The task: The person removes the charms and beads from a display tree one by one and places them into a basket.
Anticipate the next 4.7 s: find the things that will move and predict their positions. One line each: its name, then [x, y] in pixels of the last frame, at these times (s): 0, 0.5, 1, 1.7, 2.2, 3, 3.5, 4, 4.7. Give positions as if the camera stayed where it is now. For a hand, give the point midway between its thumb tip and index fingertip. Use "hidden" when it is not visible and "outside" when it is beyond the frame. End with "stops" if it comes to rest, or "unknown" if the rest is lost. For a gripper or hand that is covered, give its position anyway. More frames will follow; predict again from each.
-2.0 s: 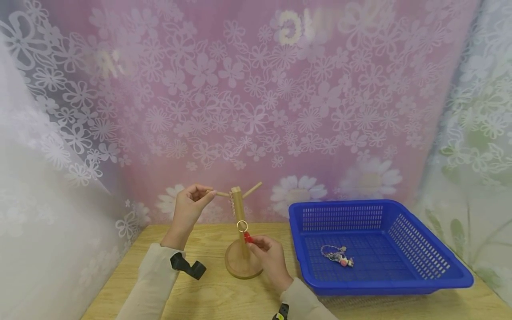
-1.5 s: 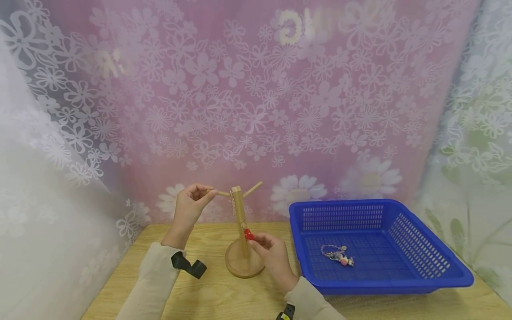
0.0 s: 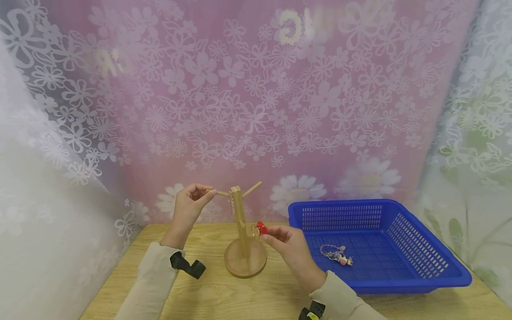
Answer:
red charm keychain with metal ring: [259, 229] [280, 218] [301, 210] [322, 201] [328, 199] [336, 208] [332, 226] [338, 244] [337, 253]
left hand: [220, 190] [220, 191] [221, 191] [223, 192] [224, 193] [227, 195] [229, 200] [227, 198] [234, 195]
right hand: [267, 234] [288, 224] [307, 215] [328, 207] [334, 204] [343, 213] [342, 224] [342, 234] [343, 238]

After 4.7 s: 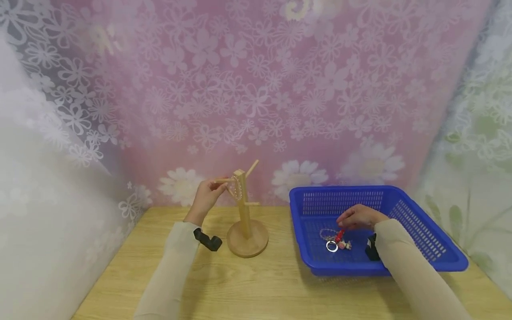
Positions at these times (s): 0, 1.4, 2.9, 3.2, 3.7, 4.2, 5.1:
left hand: [235, 181] [234, 193] [232, 199] stops
right hand: [343, 224] [319, 204] [286, 202] [281, 200] [269, 193] [258, 192] [257, 190]

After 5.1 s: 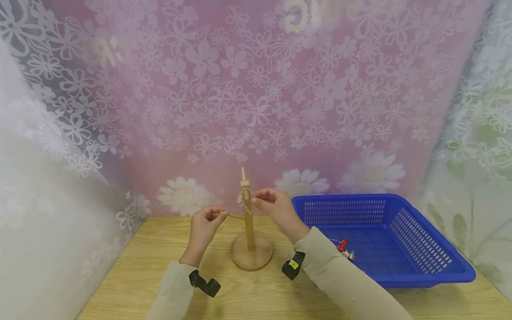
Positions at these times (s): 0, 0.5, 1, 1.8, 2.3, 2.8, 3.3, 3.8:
pale pink bead bracelet: [246, 201] [249, 199] [249, 197] [255, 197] [278, 197] [302, 206] [316, 215] [324, 229]
right hand: [258, 199] [258, 194] [258, 189] [265, 187] [285, 189] [306, 195] [319, 204] [328, 217]

